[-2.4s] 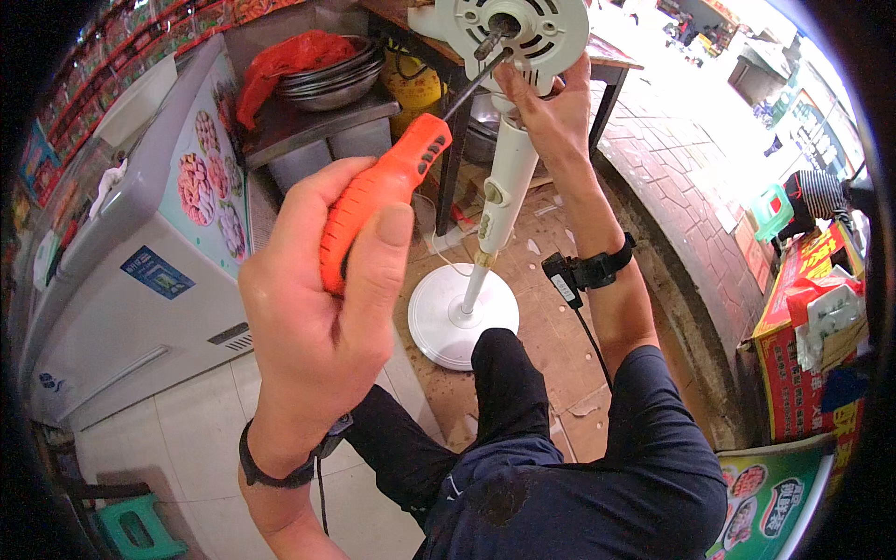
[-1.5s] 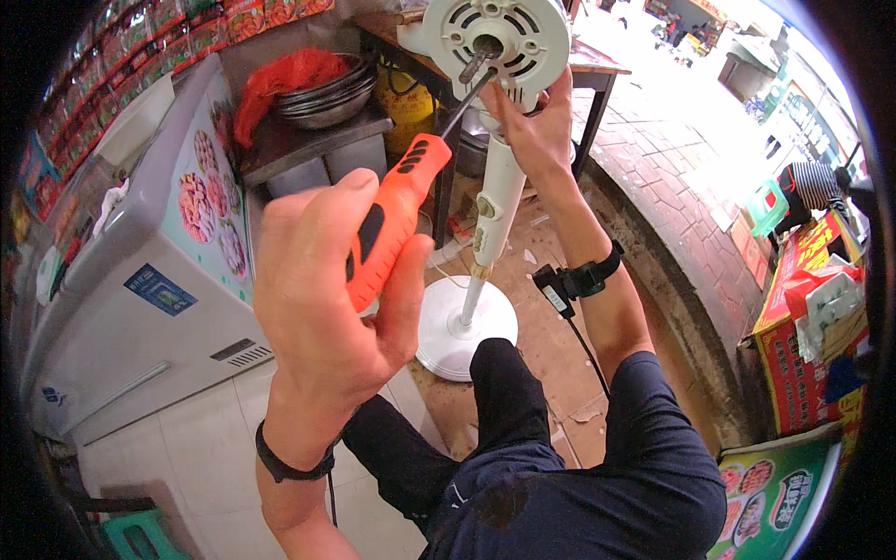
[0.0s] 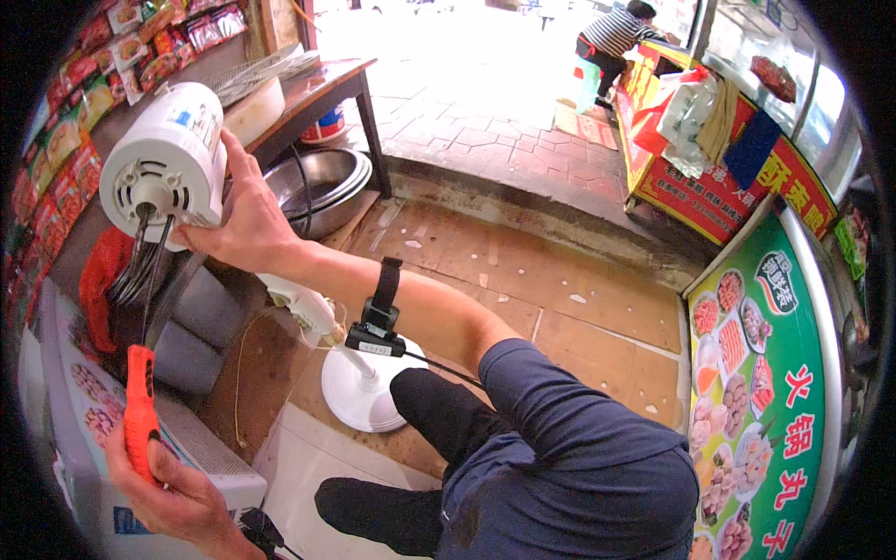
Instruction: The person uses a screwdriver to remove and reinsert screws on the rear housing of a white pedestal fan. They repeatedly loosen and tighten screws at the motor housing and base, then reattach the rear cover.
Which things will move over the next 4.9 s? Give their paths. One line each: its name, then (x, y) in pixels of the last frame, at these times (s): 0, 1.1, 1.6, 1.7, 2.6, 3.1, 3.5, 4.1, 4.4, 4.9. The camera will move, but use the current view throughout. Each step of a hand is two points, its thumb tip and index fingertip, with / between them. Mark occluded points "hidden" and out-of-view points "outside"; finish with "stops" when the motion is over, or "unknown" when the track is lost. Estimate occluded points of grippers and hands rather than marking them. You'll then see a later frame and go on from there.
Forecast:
orange-handled screwdriver: (141, 371) (134, 344) (131, 337) (134, 349) (131, 346) (147, 344) (152, 346) (166, 414) (115, 379) (108, 347)
white pedestal fan: (280, 287) (269, 282) (245, 299) (244, 304) (244, 298) (233, 307) (240, 300) (235, 306) (187, 358) (182, 358)
left hand: (151, 428)/(112, 426) (144, 397)/(105, 381) (164, 385)/(110, 368) (185, 393)/(126, 369) (155, 383)/(108, 359) (168, 380)/(142, 334) (161, 379)/(143, 333) (173, 443)/(147, 390) (124, 417)/(103, 365) (114, 371)/(99, 325)
right hand: (186, 240)/(232, 125) (193, 224)/(239, 121) (194, 218)/(237, 124) (193, 219)/(236, 127) (203, 210)/(239, 121) (192, 219)/(243, 118) (189, 228)/(231, 128) (193, 235)/(248, 115) (195, 195)/(268, 51) (155, 187)/(191, 44)

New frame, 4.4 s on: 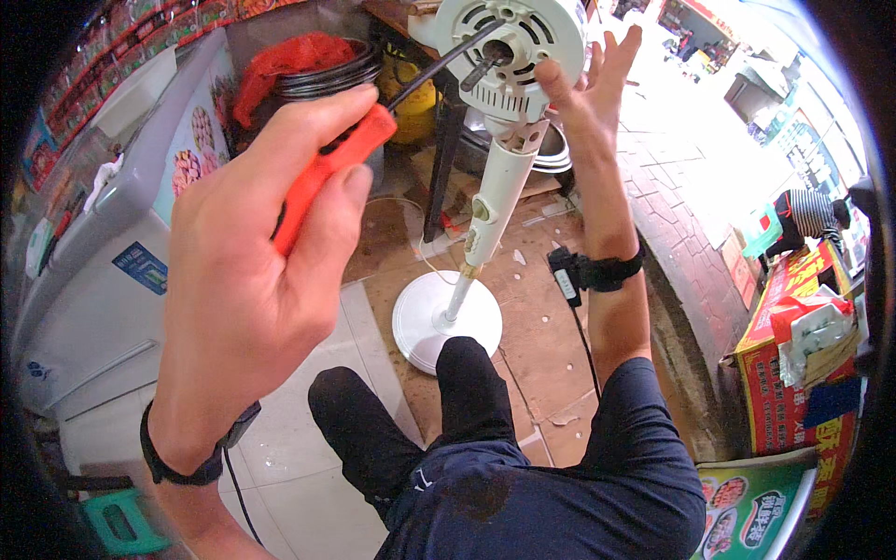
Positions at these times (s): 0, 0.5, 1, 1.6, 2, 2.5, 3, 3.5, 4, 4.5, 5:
orange-handled screwdriver: (367, 134) (382, 102) (400, 81) (383, 79) (353, 75) (346, 57) (355, 65) (357, 80) (352, 77) (343, 93) (350, 96)
white pedestal fan: (498, 196) (478, 189) (500, 190) (530, 191) (543, 189) (549, 193) (547, 194) (539, 193) (547, 194) (541, 199) (510, 196)
left hand: (337, 175)/(360, 110) (371, 127)/(384, 76) (377, 77)/(397, 39) (348, 107)/(370, 57) (302, 68)/(338, 64) (235, 32)/(305, 46) (297, 70)/(317, 55) (337, 100)/(349, 65) (330, 100)/(351, 72) (329, 113)/(339, 73) (341, 122)/(353, 72)
right hand: (521, 75)/(631, 31) (534, 42)/outside (525, 48)/outside (515, 47)/outside (515, 51)/outside (505, 54)/outside (506, 54)/outside (505, 57)/outside (496, 58)/outside (557, 37)/outside outside

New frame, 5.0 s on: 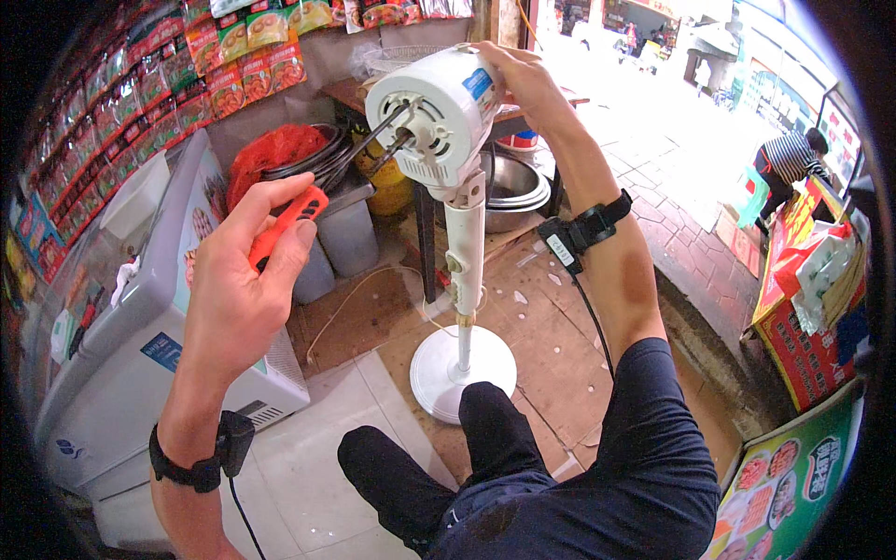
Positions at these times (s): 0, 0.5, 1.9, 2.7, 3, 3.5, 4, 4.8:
orange-handled screwdriver: (308, 204) (267, 238) (67, 309) (120, 271) (115, 277) (69, 288) (261, 342) (351, 368)
white pedestal fan: (465, 248) (456, 245) (498, 234) (495, 248) (496, 247) (493, 249) (459, 254) (459, 254)
small metal screw: hidden hidden hidden hidden hidden hidden (309, 343) (427, 268)
left hand: (305, 225)/(307, 184) (265, 257)/(263, 218) (79, 298)/(82, 306) (120, 287)/(119, 284) (116, 294)/(115, 290) (84, 288)/(83, 288) (301, 349)/(299, 342) (355, 400)/(337, 353)
right hand: (482, 46)/(466, 54) (475, 80)/(449, 53) (491, 208)/(518, 173) (498, 202)/(527, 180) (499, 202)/(529, 181) (495, 205)/(526, 180) (375, 340)/(363, 314) (439, 264)/(426, 268)

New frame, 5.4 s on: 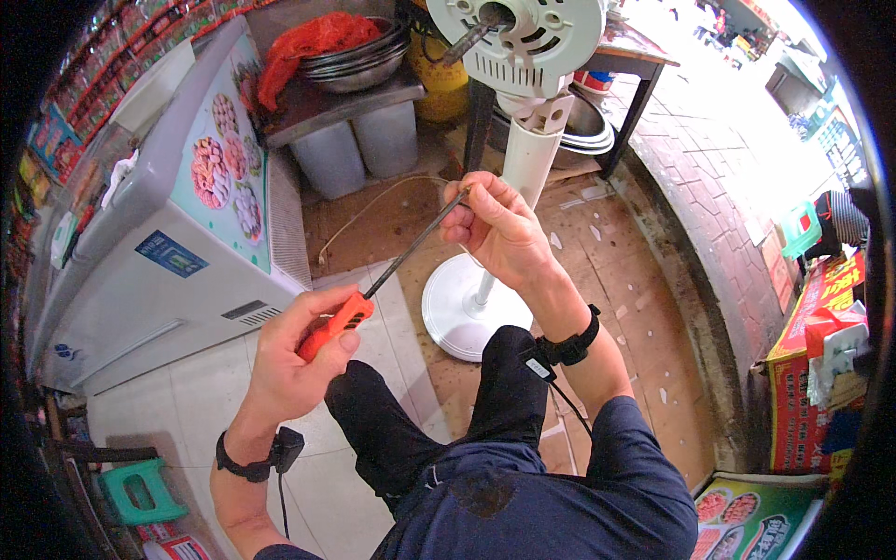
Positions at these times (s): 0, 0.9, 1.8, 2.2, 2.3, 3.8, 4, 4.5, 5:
orange-handled screwdriver: (363, 302) (388, 290) (427, 163) (438, 140) (439, 135) (517, 124) (491, 134) (486, 141) (467, 145)
small metal screw: (465, 192) (549, 88) (559, 27) (557, 24) (558, 23) (581, 16) stops
left hand: (350, 339)/(350, 297) (367, 343)/(368, 317) (393, 243)/(406, 193) (399, 220)/(425, 164) (400, 217)/(427, 159) (501, 274)/(476, 111) (470, 276)/(493, 166) (453, 254)/(512, 201) (440, 241)/(480, 169)
right hand: (486, 186)/(467, 185) (566, 92)/(517, 91) (574, 45)/(529, 25) (577, 40)/(527, 24) (578, 39)/(525, 24) (577, 41)/(537, 21) (579, 35)/(534, 22) (565, 39)/(520, 29) (562, 35)/(521, 23)

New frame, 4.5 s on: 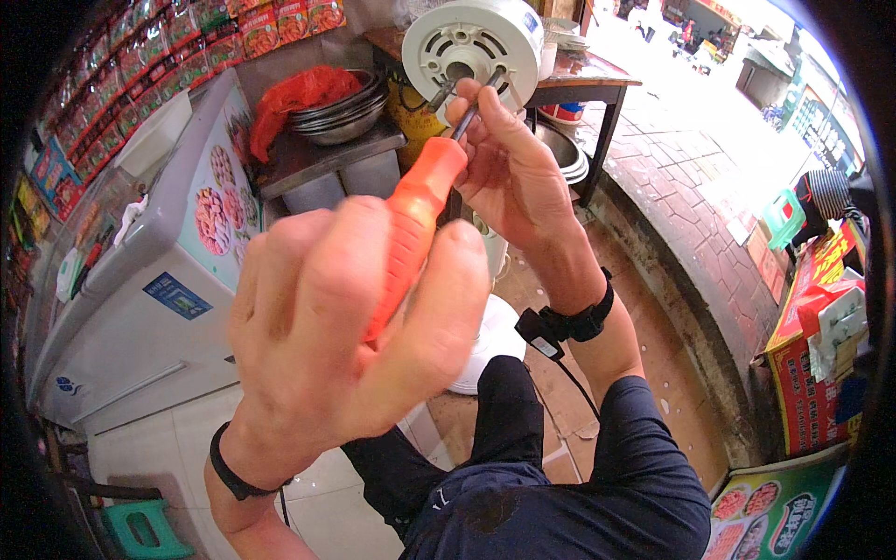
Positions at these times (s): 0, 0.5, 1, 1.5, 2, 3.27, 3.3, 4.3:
orange-handled screwdriver: (426, 182) (412, 186) (411, 173) (424, 160) (417, 159) (392, 190) (386, 188) (400, 186)
white pedestal fan: (490, 231) (490, 231) (490, 231) (499, 210) (497, 210) (490, 221) (490, 221) (500, 216)
small metal screw: (500, 71) (500, 70) (503, 72) (521, 68) (519, 77) (491, 91) (492, 92) (512, 80)
left hand: (415, 267)/(438, 218) (404, 258)/(416, 200) (435, 262)/(370, 163) (395, 238)/(406, 178) (418, 240)/(369, 157) (388, 247)/(399, 160) (389, 246)/(390, 153) (398, 215)/(408, 140)
right hand: (499, 89)/(463, 86) (496, 86)/(464, 80) (525, 121)/(523, 113) (467, 156)/(510, 87) (463, 144)/(490, 104) (455, 149)/(490, 110) (453, 150)/(489, 111) (492, 126)/(479, 108)

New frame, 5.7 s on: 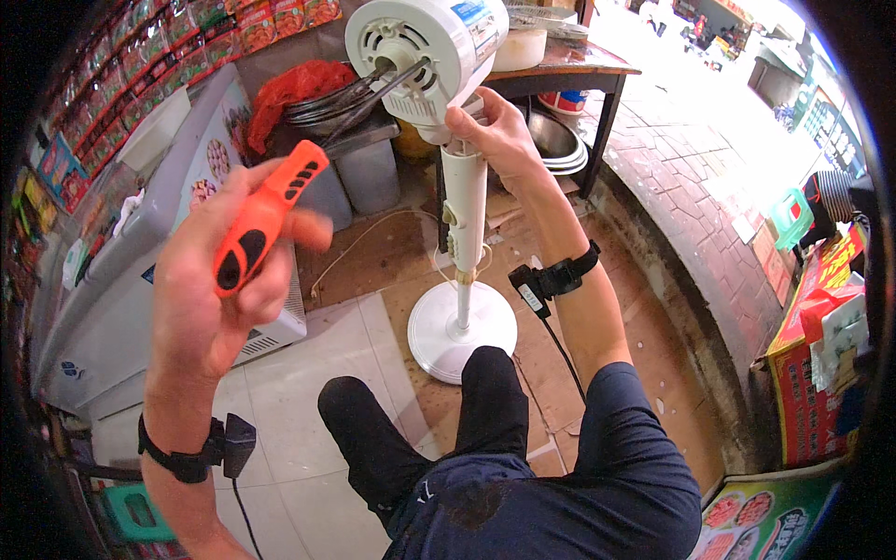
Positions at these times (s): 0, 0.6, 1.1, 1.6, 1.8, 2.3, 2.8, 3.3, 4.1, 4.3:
orange-handled screwdriver: (297, 172) (297, 179) (299, 192) (302, 190) (313, 184) (307, 181) (323, 168) (120, 258) (248, 255) (254, 256)
small metal screw: (426, 62) (422, 64) (414, 71) (409, 71) (402, 71) (399, 72) (402, 70) hidden hidden hidden
left hand: (222, 171)/(294, 156) (296, 222)/(304, 155) (276, 200)/(302, 161) (296, 204)/(303, 151) (299, 206)/(321, 169) (303, 200)/(313, 148) (304, 207)/(320, 143) (133, 271)/(114, 251) (113, 217)/(115, 212) (130, 207)/(132, 203)
right hand: (441, 113)/(449, 100) (445, 116)/(448, 99) (446, 116)/(445, 96) (457, 101)/(447, 90) (454, 101)/(462, 64) (450, 102)/(465, 61) (452, 101)/(469, 62) (472, 199)/(494, 164) (247, 228)/(239, 254) (253, 230)/(247, 255)

